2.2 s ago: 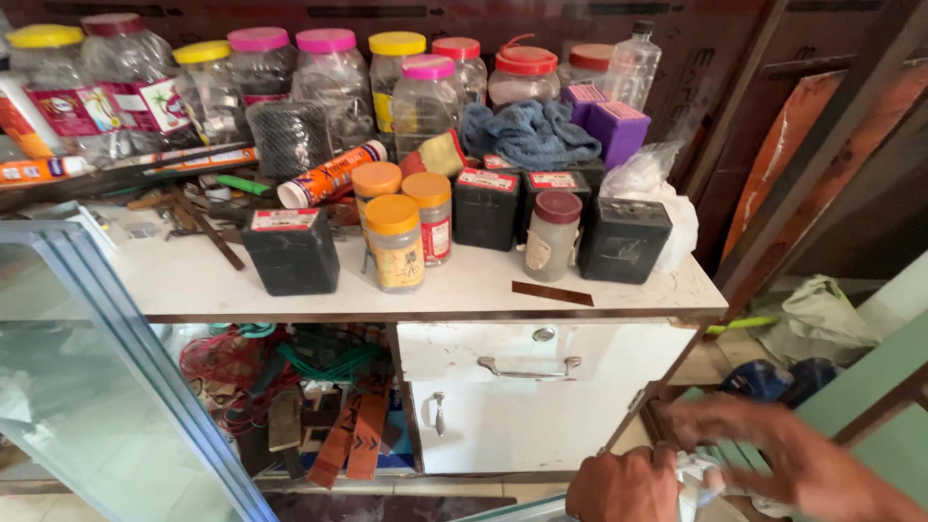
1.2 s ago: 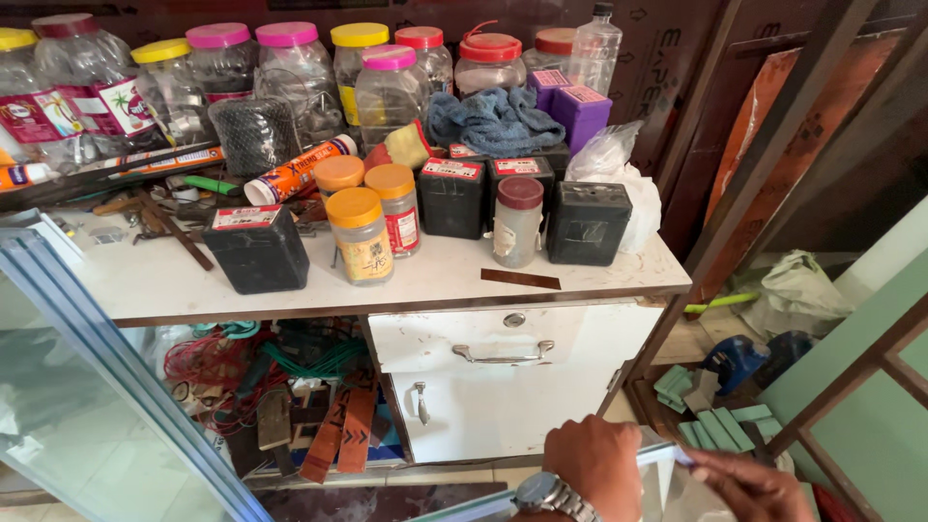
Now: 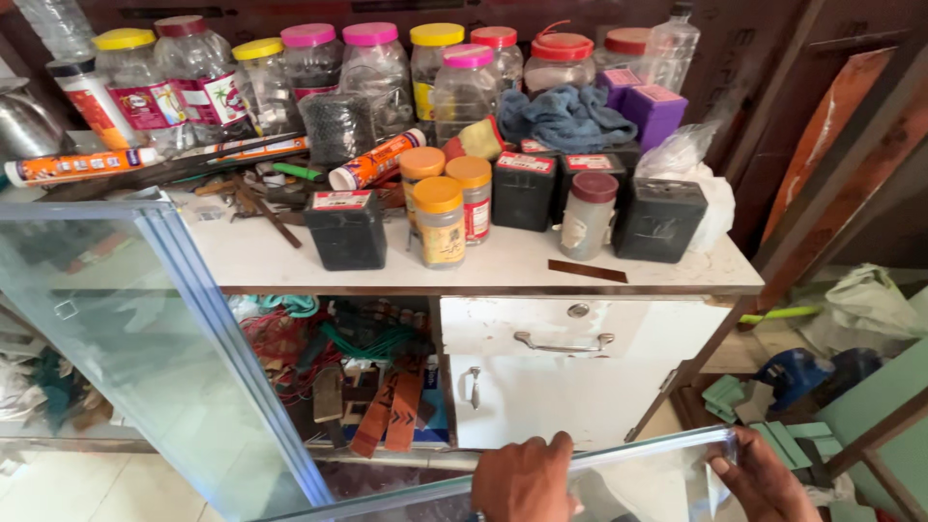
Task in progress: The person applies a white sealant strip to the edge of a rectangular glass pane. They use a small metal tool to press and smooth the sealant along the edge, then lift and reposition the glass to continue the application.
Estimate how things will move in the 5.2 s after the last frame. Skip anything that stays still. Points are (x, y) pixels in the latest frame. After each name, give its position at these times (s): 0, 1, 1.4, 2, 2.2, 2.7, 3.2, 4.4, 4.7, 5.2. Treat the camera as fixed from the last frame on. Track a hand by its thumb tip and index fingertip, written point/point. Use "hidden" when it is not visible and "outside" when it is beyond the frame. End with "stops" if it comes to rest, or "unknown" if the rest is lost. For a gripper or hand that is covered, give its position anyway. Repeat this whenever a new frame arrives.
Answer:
rectangular glass pane: (609, 493) (483, 487) (558, 361) (483, 377) (470, 392) (421, 412) (384, 436) (387, 414) (387, 407) (386, 397)
translucent white sealant strip: (722, 439) (805, 394) (772, 352) (607, 370) (547, 370) (480, 396) (458, 386) (472, 359) stops
left hand: (568, 507)/(551, 465) (355, 504)/(324, 485) (387, 428)/(368, 418) (411, 446)/(397, 451) (408, 456)/(394, 455) (395, 456)/(372, 443) (297, 310)/(269, 282) (322, 291)/(306, 265) (320, 293)/(306, 276) (330, 294)/(313, 279)
right hand: (718, 458)/(718, 439) (768, 428)/(754, 413) (786, 247)/(790, 234) (569, 271)/(559, 238) (493, 299)/(500, 274) (413, 327)/(417, 299) (382, 320)/(392, 296) (374, 263)/(346, 253) (378, 257)/(342, 254) (402, 271)/(347, 264)

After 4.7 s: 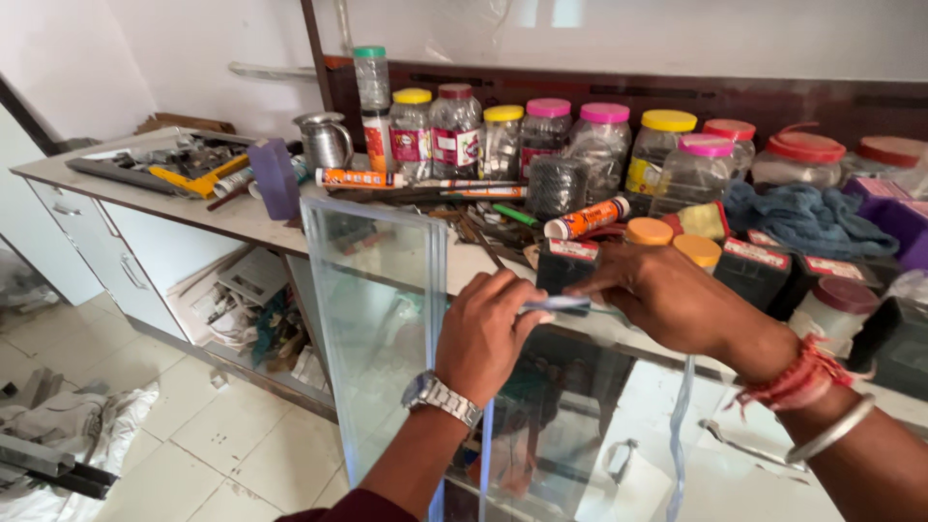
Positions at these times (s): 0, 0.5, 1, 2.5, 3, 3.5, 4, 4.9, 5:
rectangular glass pane: (580, 435) (578, 426) (585, 365) (605, 424) (592, 477) (586, 470) (588, 468) (591, 455) (588, 452)
translucent white sealant strip: (679, 421) (680, 417) hidden (718, 424) (753, 436) (776, 464) (762, 474) (807, 483) (795, 472)
left hand: (544, 317)/(537, 299) (552, 319)/(543, 303) (551, 345)/(548, 315) (564, 331)/(566, 317) (613, 338)/(611, 324) (611, 334)/(631, 318) (610, 340)/(621, 321) (661, 355)/(689, 343) (662, 354)/(687, 341)
right hand: (602, 301)/(572, 289) (617, 318)/(569, 299) (609, 334)/(561, 315) (677, 330)/(627, 309) (728, 328)/(691, 303) (751, 347)/(694, 307) (751, 363)/(682, 317) (796, 388)/(726, 345) (793, 385)/(728, 339)

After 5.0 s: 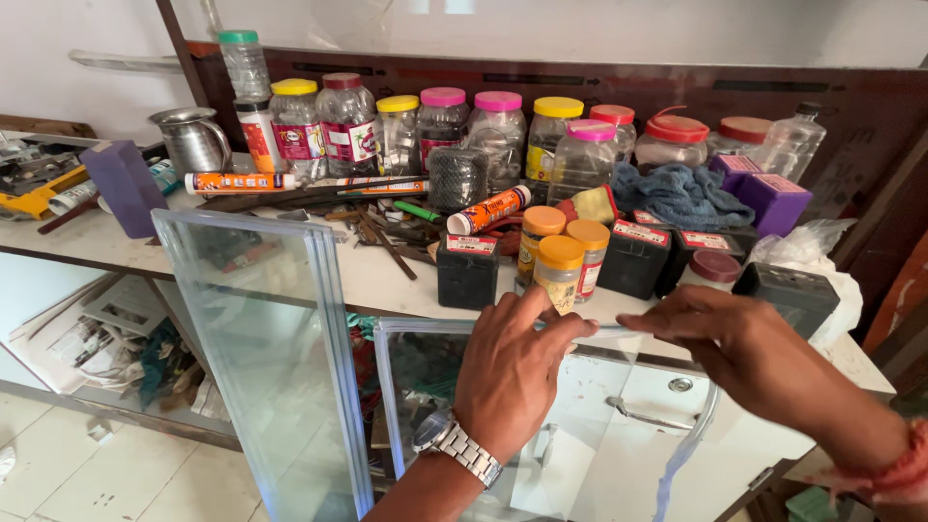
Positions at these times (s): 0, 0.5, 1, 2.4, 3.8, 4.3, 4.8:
rectangular glass pane: (505, 457) (504, 466) (509, 449) (506, 431) (508, 438) stops
translucent white sealant strip: (690, 442) (685, 457) (661, 421) (646, 437) (736, 459) (681, 410) (677, 406)
left hand: (566, 346)/(587, 329) (567, 351)/(586, 331) (567, 353)/(584, 332) (460, 343)/(435, 305) (600, 346)/(599, 340) (605, 342)/(611, 339) (604, 342)/(608, 335)
right hand: (683, 356)/(625, 320) (694, 367)/(630, 326) (649, 381)/(641, 326) (614, 354)/(598, 304) (656, 356)/(647, 342) (725, 335)/(710, 318) (710, 380)/(708, 344)

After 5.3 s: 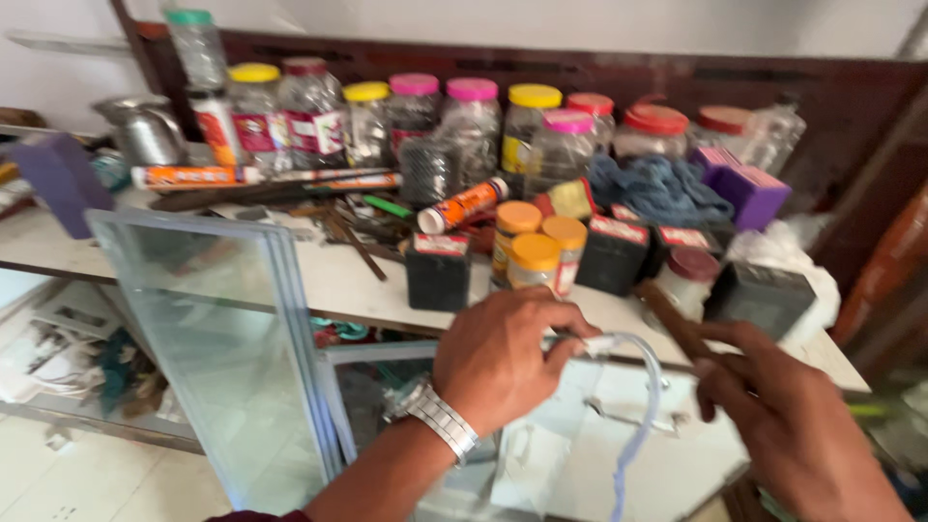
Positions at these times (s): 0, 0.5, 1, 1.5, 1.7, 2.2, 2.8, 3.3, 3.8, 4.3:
rectangular glass pane: (471, 464) (470, 450) (464, 449) (467, 450) (464, 450) (466, 444) (468, 457) (465, 449) (472, 457) (474, 450)
translucent white sealant strip: (644, 428) (629, 439) (621, 443) (621, 440) (617, 453) (611, 456) (609, 455) (624, 420) (626, 445) (670, 450)
flat rusty metal blade: (682, 331) (630, 344) (625, 341) (617, 335) (603, 316) (614, 342) (597, 316) (698, 355) (589, 274) (598, 250)
right hand: (707, 372)/(701, 344) (650, 388)/(633, 321) (639, 382)/(632, 320) (635, 377)/(627, 315) (615, 353)/(605, 295) (632, 398)/(620, 319) (615, 357)/(597, 289) (734, 420)/(752, 347) (619, 303)/(609, 300) (629, 280)/(632, 278)

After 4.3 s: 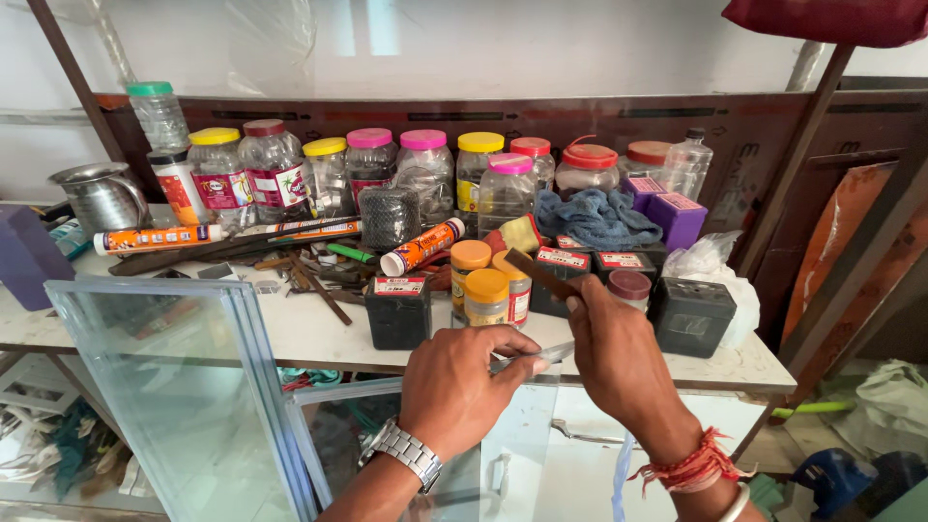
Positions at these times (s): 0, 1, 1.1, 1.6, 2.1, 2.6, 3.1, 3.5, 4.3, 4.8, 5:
rectangular glass pane: (442, 479) (441, 484) (439, 486) (439, 484) (426, 480) (425, 492) (426, 496) (420, 500) (419, 490) (425, 473) (426, 474)
translucent white sealant strip: (624, 457) (572, 370) (582, 367) (599, 437) (523, 363) (538, 371) (555, 506) outside (526, 357) (563, 492) (562, 492)
flat rusty metal blade: (542, 277) (559, 333) (564, 315) (579, 299) (568, 375) (566, 370) (570, 360) (554, 355) (557, 359) (571, 382) (572, 377)
right hand: (573, 301)/(576, 300) (598, 350)/(589, 350) (602, 334)/(598, 335) (607, 325)/(606, 322) (569, 425)/(584, 358) (563, 407)/(576, 346) (575, 406)/(581, 352) (561, 398)/(562, 332) (562, 422)/(574, 348) (589, 430)/(592, 365) (592, 421)/(593, 356)

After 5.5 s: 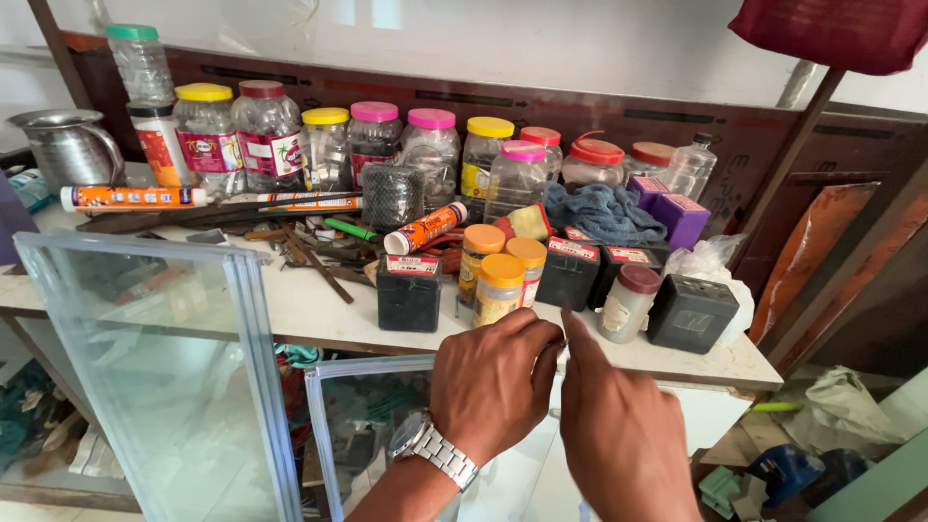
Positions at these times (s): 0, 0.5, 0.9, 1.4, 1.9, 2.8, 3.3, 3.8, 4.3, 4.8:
rectangular glass pane: (442, 464) (442, 466) (439, 468) (446, 471) (445, 487) (452, 476) (446, 469) (442, 462) (433, 474) (435, 495)
translucent white sealant strip: (572, 465) (564, 453) (551, 357) (583, 440) (582, 448) (657, 461) (653, 464) (651, 470) (576, 504) (552, 475)
flat rusty metal blade: (568, 331) (585, 375) (576, 346) (643, 363) (567, 330) (599, 335) stops
left hand: (559, 350)/(553, 346) (555, 342)/(548, 339) (555, 347)/(549, 345) (555, 348)/(549, 344) (553, 354)/(550, 351) (543, 381)/(538, 331) (542, 377)/(535, 336) (536, 381)/(524, 350) (531, 406)/(522, 349) (575, 399)/(531, 331)
right hand: (575, 370)/(572, 308) (587, 430)/(599, 362) (566, 398)/(589, 328) (651, 396)/(652, 366) (593, 350)/(566, 318) (612, 349)/(582, 325) (606, 364)/(572, 331) (607, 362)/(583, 336) (560, 401)/(553, 370) (545, 422)/(542, 381)

